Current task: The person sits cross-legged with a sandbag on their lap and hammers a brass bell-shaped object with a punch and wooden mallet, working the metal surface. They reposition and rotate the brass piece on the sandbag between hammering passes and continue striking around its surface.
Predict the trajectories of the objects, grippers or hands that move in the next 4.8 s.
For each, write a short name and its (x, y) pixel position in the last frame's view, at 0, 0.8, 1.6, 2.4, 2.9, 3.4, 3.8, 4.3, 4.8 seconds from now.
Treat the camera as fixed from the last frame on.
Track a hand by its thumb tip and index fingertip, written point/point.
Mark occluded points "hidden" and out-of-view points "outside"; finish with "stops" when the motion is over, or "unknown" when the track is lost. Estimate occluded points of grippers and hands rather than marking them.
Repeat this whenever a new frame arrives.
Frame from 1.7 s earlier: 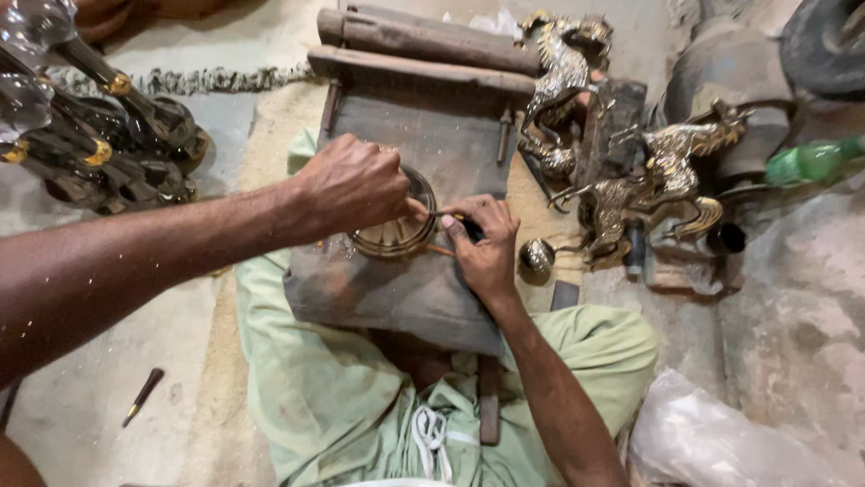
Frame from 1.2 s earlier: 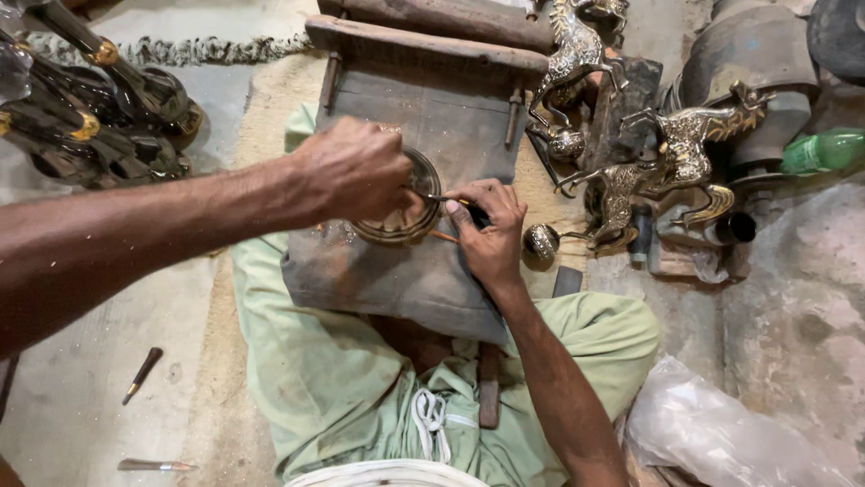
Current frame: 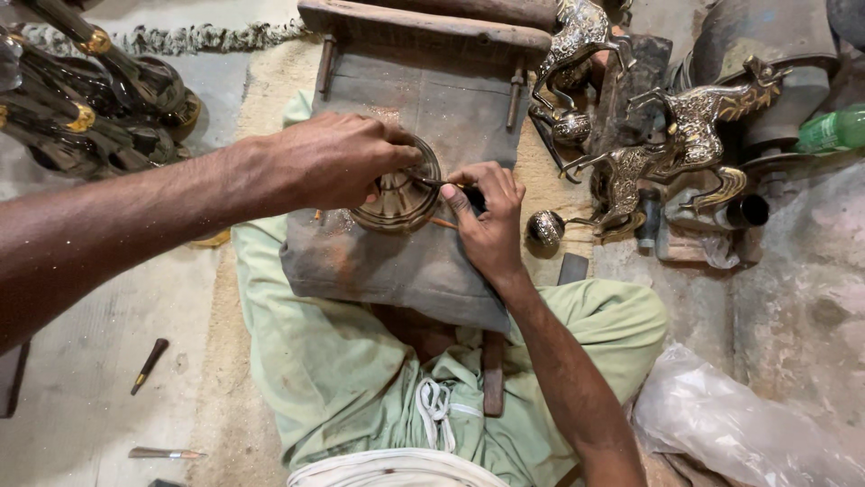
brass bell-shaped piece: (396, 185) (408, 196) (427, 182) (443, 182) (442, 186) (446, 183) (443, 191) (435, 188) (437, 186)
black-handled engraving punch: (466, 193) (474, 208) (493, 190) (503, 191) (505, 192) (505, 189) (504, 197) (496, 193) (497, 195)
left hand: (369, 192)/(423, 162) (403, 202)/(377, 178) (443, 186)/(393, 166) (446, 186)/(465, 166) (447, 197)/(450, 160) (427, 194)/(456, 163) (414, 189)/(456, 167) (435, 191)/(413, 157) (456, 194)/(403, 172)
right hand: (443, 189)/(455, 184) (453, 205)/(463, 198) (471, 185)/(481, 178) (481, 186)/(491, 182) (484, 187)/(494, 182) (484, 185)/(494, 180) (481, 193)/(492, 187) (473, 189)/(485, 182) (475, 190)/(485, 182)

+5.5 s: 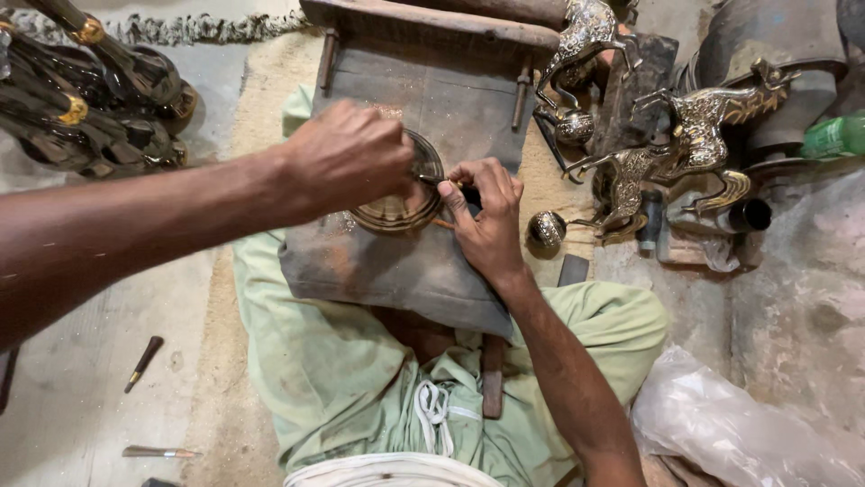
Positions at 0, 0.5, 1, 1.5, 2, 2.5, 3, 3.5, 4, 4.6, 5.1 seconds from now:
left hand: (394, 185)/(378, 162) (398, 186)/(381, 165) (393, 198)/(389, 164) (363, 192)/(415, 161) (375, 178)/(378, 170) (380, 195)/(378, 165) (389, 194)/(364, 178) (405, 198)/(370, 167) (401, 204)/(375, 165) (366, 200)/(409, 161) (374, 197)/(401, 174)

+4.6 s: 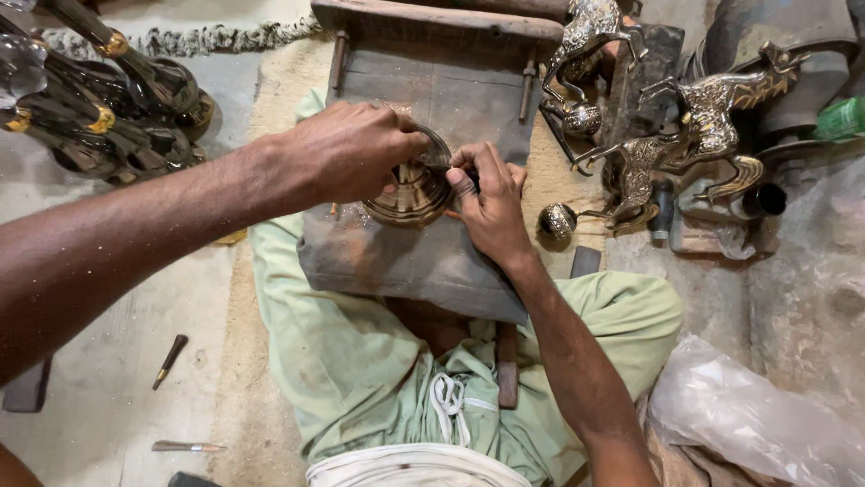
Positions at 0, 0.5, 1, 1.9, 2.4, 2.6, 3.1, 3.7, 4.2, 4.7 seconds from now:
brass bell-shaped piece: (408, 177) (410, 182) (410, 181) (416, 181) (412, 184) (409, 186) (404, 186) (403, 191) stops
left hand: (382, 185)/(424, 146) (391, 181)/(416, 158) (405, 167)/(439, 154) (424, 189)/(456, 154) (395, 200)/(438, 152) (383, 179)/(440, 157) (421, 197)/(389, 166) (420, 192)/(386, 163) (412, 186)/(392, 156) (418, 203)/(384, 169)

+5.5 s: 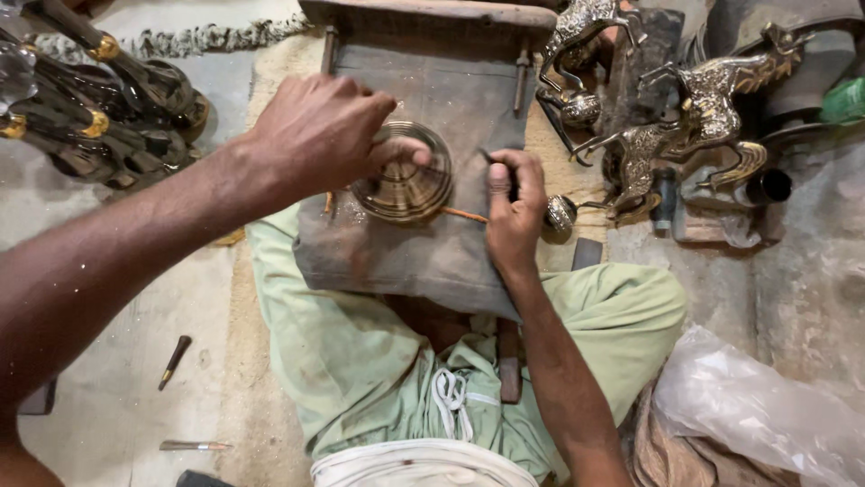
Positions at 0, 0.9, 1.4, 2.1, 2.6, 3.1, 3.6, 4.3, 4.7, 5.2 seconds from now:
brass bell-shaped piece: (401, 170) (350, 131) (202, 177) (189, 208) hidden hidden hidden hidden hidden hidden
brass bell-shaped piece: hidden hidden hidden (452, 132) (402, 169) stops
black-handled engraving punch: (503, 172) (486, 263) (558, 243) (535, 193) (519, 156) (485, 192) stops
left hand: (428, 166)/(365, 132) (367, 128)/(335, 76) (197, 169)/(156, 126) (396, 202)/(368, 98) (367, 199)/(432, 153) (420, 169)/(382, 142) (380, 185)/(437, 162) (382, 191)/(437, 161) (374, 173)/(437, 161) (368, 175)/(442, 161)
right hand: (495, 160)/(494, 158) (430, 305)/(480, 246) (518, 236)/(551, 204) (502, 84)/(500, 92) (512, 156)/(501, 143) (462, 186)/(466, 177) stops

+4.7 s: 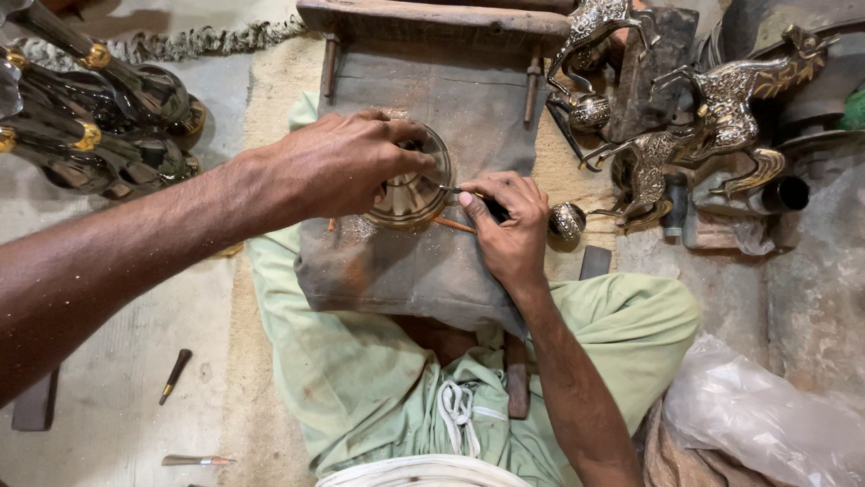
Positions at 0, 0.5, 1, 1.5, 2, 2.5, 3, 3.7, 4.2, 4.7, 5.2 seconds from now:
left hand: (372, 182)/(439, 169) (366, 184)/(444, 169) (414, 186)/(386, 165) (393, 175)/(381, 170) (395, 175)/(381, 164) (416, 186)/(373, 172) (421, 176)/(374, 164) (403, 171)/(429, 154) (389, 200)/(430, 156) (388, 194)/(429, 156) (380, 184)/(439, 165)
right hand: (461, 197)/(464, 185) (462, 198)/(466, 186) (459, 197)/(461, 186) (459, 197)/(461, 187) (456, 196)/(459, 185) (454, 193)/(459, 183) (454, 189)/(457, 177) (455, 190)/(459, 180) (452, 188)/(459, 176) (453, 189)/(462, 180) (443, 177)/(450, 167)

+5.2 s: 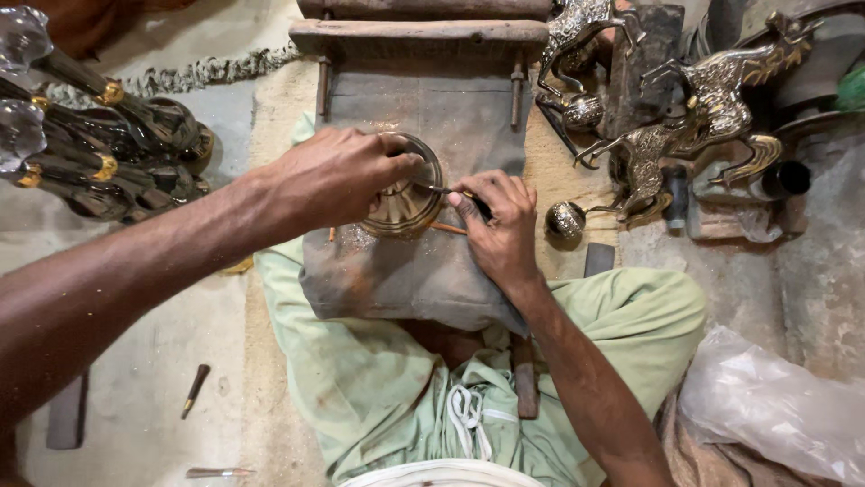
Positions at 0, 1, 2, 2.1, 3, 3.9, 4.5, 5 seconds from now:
left hand: (376, 190)/(432, 168) (405, 191)/(442, 155) (396, 170)/(394, 162) (420, 187)/(374, 173) (374, 200)/(416, 151) (376, 194)/(419, 157) (383, 186)/(375, 174) (383, 180)/(369, 176)
right hand: (434, 178)/(441, 169) (429, 175)/(439, 162) (436, 179)/(443, 168) (436, 180)/(444, 168) (422, 168)/(435, 156) stops

